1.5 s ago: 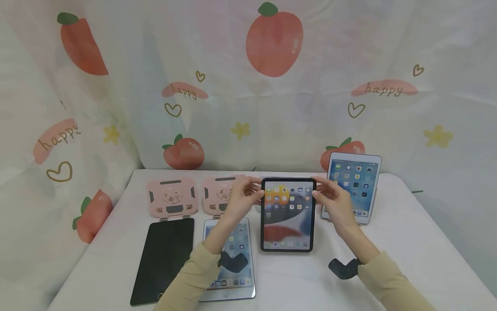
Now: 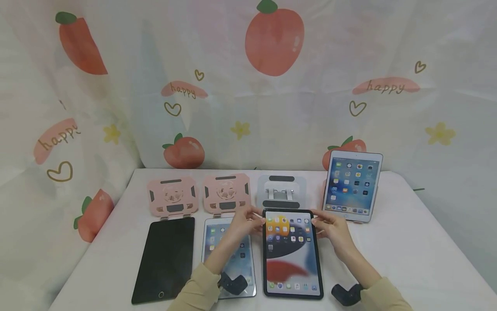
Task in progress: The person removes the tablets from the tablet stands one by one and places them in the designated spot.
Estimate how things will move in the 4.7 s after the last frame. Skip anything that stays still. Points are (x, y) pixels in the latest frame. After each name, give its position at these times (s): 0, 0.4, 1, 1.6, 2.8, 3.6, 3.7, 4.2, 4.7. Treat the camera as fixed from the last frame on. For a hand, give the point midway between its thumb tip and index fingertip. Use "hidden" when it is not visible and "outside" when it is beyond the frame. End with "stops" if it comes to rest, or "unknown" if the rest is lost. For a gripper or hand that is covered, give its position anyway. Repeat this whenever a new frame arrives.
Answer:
left hand: (273, 216) (273, 222) (272, 225) (272, 225) (274, 220) (291, 215) (293, 214) (305, 206) (312, 199)
right hand: (321, 215) (319, 220) (316, 224) (315, 224) (315, 223) (330, 218) (332, 216) (344, 211) (361, 204)

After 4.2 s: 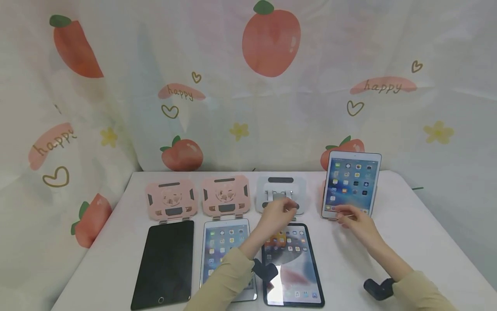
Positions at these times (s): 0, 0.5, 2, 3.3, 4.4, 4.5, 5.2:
white tablet with blue screen: (351, 186) (351, 186) (351, 186) (351, 187) (352, 187) (352, 187) (356, 198)
left hand: (305, 207) (311, 200) (323, 167) (338, 161) (339, 162) (339, 162) (342, 171)
right hand: (344, 211) (360, 204) (391, 170) (388, 164) (389, 165) (390, 164) (394, 173)

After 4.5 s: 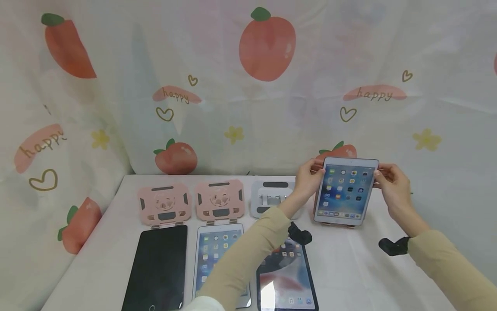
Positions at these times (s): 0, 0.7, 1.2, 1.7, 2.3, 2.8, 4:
white tablet with blue screen: (346, 191) (350, 202) (353, 218) (357, 237) (360, 255) (358, 265) (357, 272)
left hand: (333, 166) (337, 176) (339, 188) (340, 205) (338, 220) (334, 230) (334, 240)
right hand: (382, 169) (386, 178) (389, 191) (391, 205) (387, 219) (383, 227) (378, 238)

